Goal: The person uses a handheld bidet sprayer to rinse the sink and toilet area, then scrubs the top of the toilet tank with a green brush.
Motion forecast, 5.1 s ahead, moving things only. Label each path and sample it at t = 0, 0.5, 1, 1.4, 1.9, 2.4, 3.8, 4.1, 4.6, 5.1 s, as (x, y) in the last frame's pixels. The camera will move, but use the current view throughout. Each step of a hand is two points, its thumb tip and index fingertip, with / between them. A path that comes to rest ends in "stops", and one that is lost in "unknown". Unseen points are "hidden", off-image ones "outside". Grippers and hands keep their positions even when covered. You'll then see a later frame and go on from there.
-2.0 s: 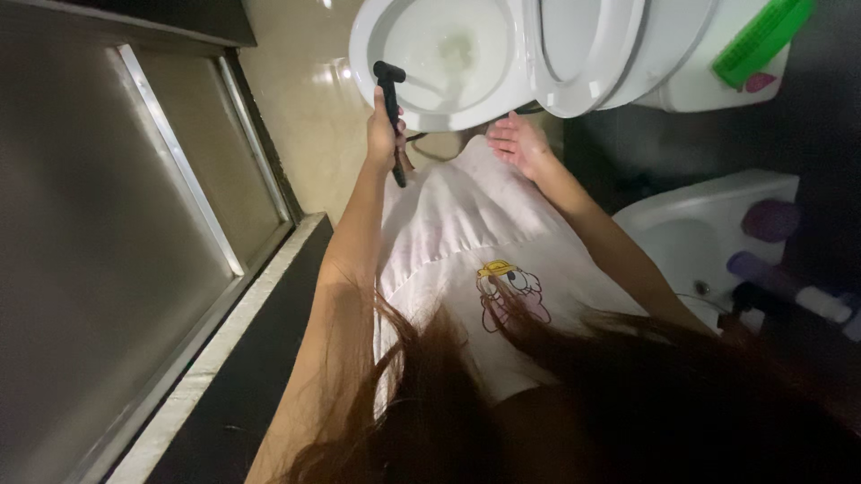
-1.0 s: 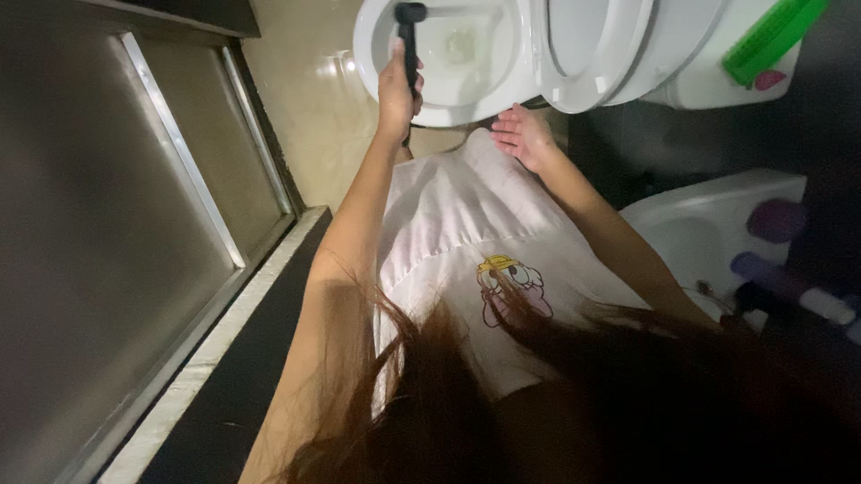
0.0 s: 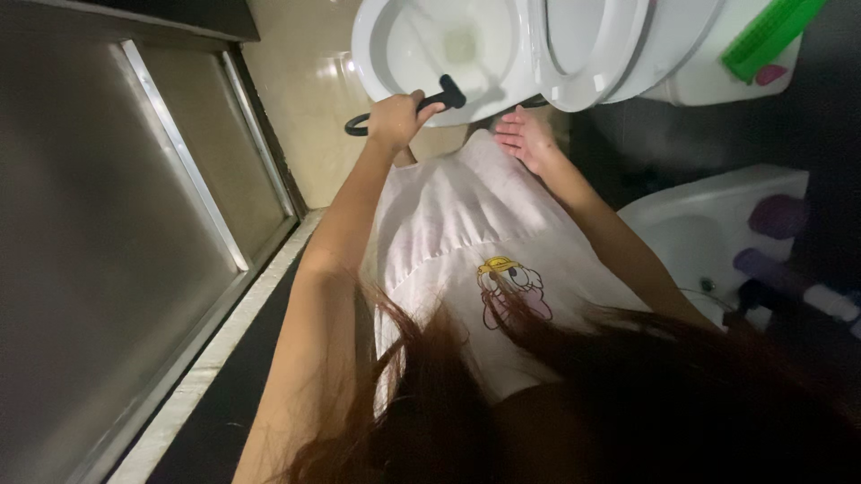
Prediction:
black handheld bidet sprayer: (435, 100) (425, 112) (457, 92) (511, 96) (506, 102) (491, 87) (426, 51) (405, 97) (422, 127) (438, 158)
white toilet seat ring: (593, 35) (593, 35) (593, 35) (593, 35) (593, 35) (593, 35) (566, 20) (490, 42) (471, 54) (480, 48)
left hand: (443, 107)/(418, 111) (431, 115)/(414, 129) (450, 94)/(447, 121) (497, 103)/(494, 128) (497, 110)/(493, 133) (483, 94)/(482, 119) (412, 76)/(436, 100) (393, 118)/(416, 140) (412, 148)/(424, 160) (429, 173)/(428, 186)
right hand: (520, 108)/(504, 121) (523, 105)/(507, 119) (537, 101)/(522, 111) (656, 40)/(655, 34) outside (748, 37)/(761, 37) (575, 72)/(588, 39) (449, 129)/(467, 86) (426, 142)/(436, 100) (418, 93)/(427, 83)

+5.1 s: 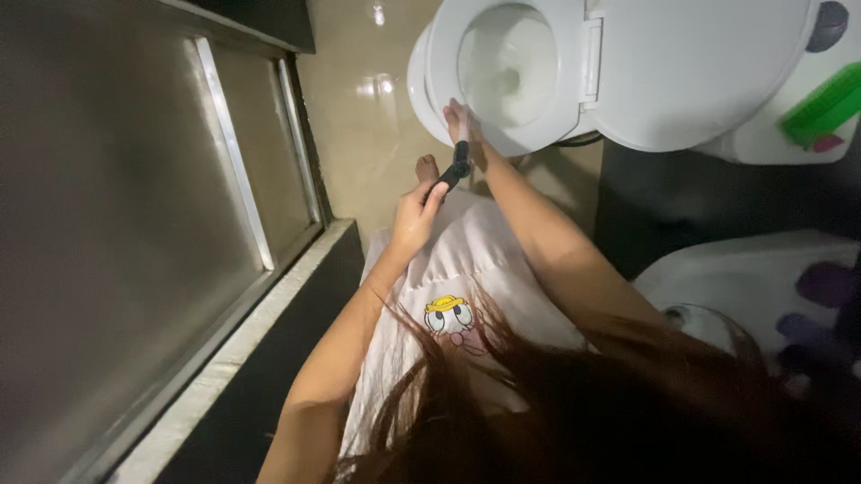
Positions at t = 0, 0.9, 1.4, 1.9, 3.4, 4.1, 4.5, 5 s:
black handheld bidet sprayer: (453, 172) (489, 176) (475, 186) (439, 193) (543, 132) (548, 93) (529, 95) (519, 114)
green scrub brush: (825, 105) (825, 105) (825, 105) (825, 105) (825, 105) outside (704, 22) (625, 110)
white toilet seat ring: (504, 67) (496, 96) (496, 96) (496, 96) hidden hidden hidden hidden
white toilet lid: (702, 60) (695, 101) (604, 135) (491, 112) outside stops
left hand: (444, 187)/(441, 198) (480, 188)/(469, 195) (463, 201)/(460, 216) (429, 210)/(430, 223) (524, 144)/(512, 162) (528, 98)/(516, 118) (504, 96)/(508, 131) (499, 116)/(500, 147)
right hand: (438, 100)/(448, 90) (697, 107)/(740, 90) (564, 141)/(601, 114) (450, 157)/(455, 113) (613, 122)/(606, 126) (742, 7)/outside (649, 59)/(638, 40) (605, 105)/(592, 93)

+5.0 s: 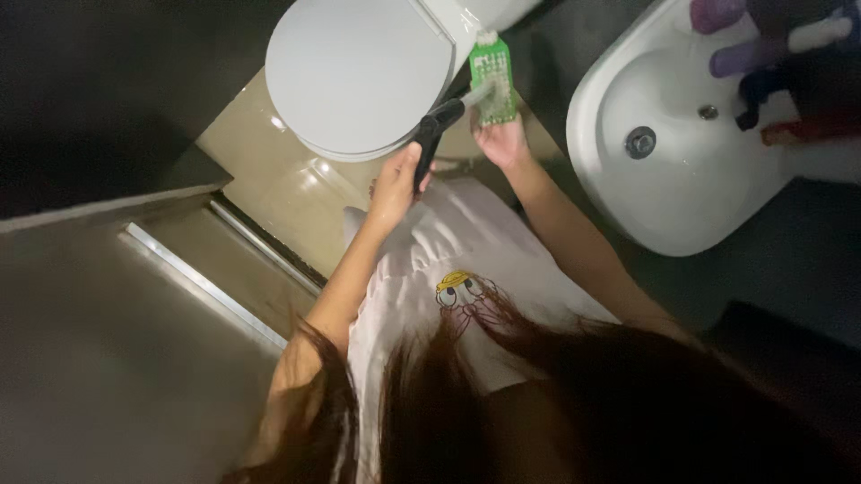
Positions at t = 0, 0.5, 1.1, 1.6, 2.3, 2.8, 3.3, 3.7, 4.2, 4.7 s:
black handheld bidet sprayer: (429, 136) (439, 165) (434, 167) (422, 132) (413, 135) (414, 138) (413, 145) (413, 143) (419, 148) (422, 147)
green scrub brush: (491, 81) (485, 108) (479, 122) (479, 139) (477, 144) (476, 143) (476, 135) stops
left hand: (413, 147)/(431, 171) (425, 179)/(431, 200) (420, 180)/(431, 203) (407, 141)/(420, 165) (396, 140)/(416, 168) (396, 143)/(413, 169) (396, 152)/(412, 179) (397, 152)/(412, 178) (402, 153)/(417, 177) (406, 153)/(418, 178)
right hand: (501, 90)/(484, 87) (512, 109)/(481, 109) (499, 120)/(474, 117) (494, 133)/(473, 134) (488, 136)/(470, 136) (487, 136)/(468, 134) (490, 128)/(473, 128) (489, 126)/(471, 127) stops

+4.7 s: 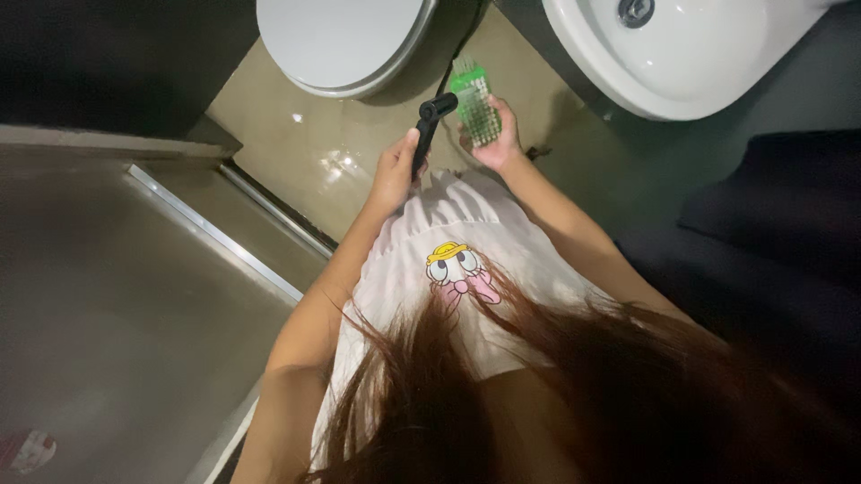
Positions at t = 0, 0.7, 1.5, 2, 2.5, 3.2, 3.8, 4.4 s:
black handheld bidet sprayer: (428, 124) (432, 120) (440, 127) (428, 121) (419, 101) (426, 102) (411, 94) (423, 91)
green scrub brush: (476, 105) (474, 106) (474, 98) (478, 88) (478, 46) (463, 38) (465, 43) (458, 49)
left hand: (411, 131)/(427, 157) (414, 129)/(429, 154) (424, 134)/(435, 160) (411, 129)/(426, 155) (401, 107)/(420, 140) (407, 110)/(425, 140) (393, 100)/(413, 131) (404, 99)/(420, 129)
right hand: (493, 97)/(476, 103) (490, 94)/(470, 101) (493, 86)/(472, 90) (499, 78)/(474, 87) (503, 37)/(471, 45) (491, 22)/(451, 36) (493, 24)/(460, 38) (483, 32)/(452, 45)

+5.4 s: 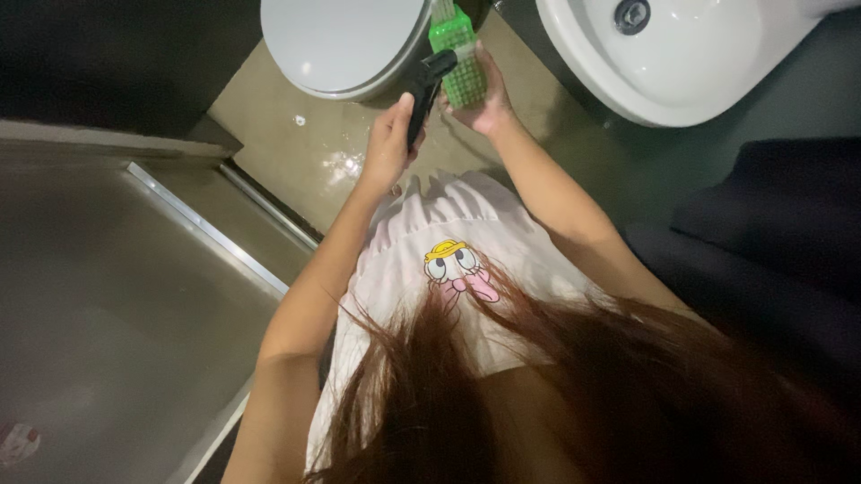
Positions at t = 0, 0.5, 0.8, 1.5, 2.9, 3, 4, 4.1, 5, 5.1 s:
black handheld bidet sprayer: (426, 86) (405, 90) (431, 110) (402, 99) (522, 65) (526, 66) (549, 76) (560, 85) (613, 93) (604, 96)
green scrub brush: (459, 60) (458, 58) (456, 55) (458, 61) (474, 57) (475, 60) (472, 66) (471, 71) (481, 73) (480, 73)
left hand: (402, 96)/(422, 126) (389, 98)/(408, 128) (414, 119)/(427, 147) (388, 104)/(404, 133) (501, 75)/(503, 110) (504, 74)/(504, 109) (524, 82)/(530, 119) (532, 88)/(536, 126) (578, 95)/(579, 133) (570, 97)/(566, 132)
right hand: (482, 42)/(455, 59) (483, 42)/(455, 57) (482, 43)/(452, 54) (480, 45)/(451, 63) (491, 82)/(484, 87) (480, 96)/(481, 91) (507, 123)/(492, 71) (502, 128)/(489, 74) (523, 102)/(503, 67) (513, 97)/(500, 68)

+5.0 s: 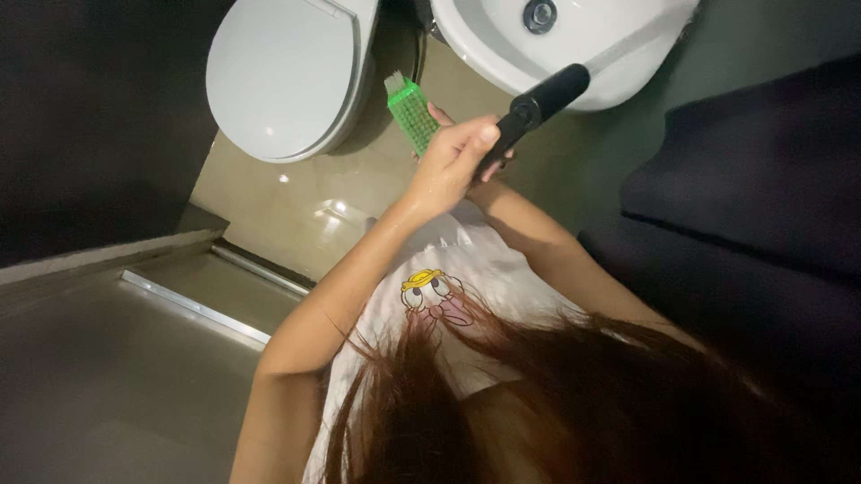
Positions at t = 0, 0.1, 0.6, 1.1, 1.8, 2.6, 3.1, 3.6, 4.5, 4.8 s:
black handheld bidet sprayer: (521, 118) (515, 121) (428, 114) (393, 113) (382, 100) (387, 62) (372, 30) outside outside outside
green scrub brush: (413, 116) (413, 114) (411, 100) (386, 94) (383, 119) (388, 99) (416, 67) (418, 28) outside outside
left hand: (489, 129)/(504, 157) (484, 130)/(494, 158) (409, 128)/(423, 152) (374, 136)/(395, 156) (372, 128)/(366, 116) (372, 91)/(362, 72) (360, 65)/(348, 47) outside outside outside
right hand: (457, 133)/(433, 105) (449, 129)/(432, 105) (416, 140)/(420, 123) (405, 116)/(394, 112) (382, 157)/(373, 119) (382, 107)/(371, 95) (435, 37)/(405, 60) (439, 4)/(412, 18) outside outside

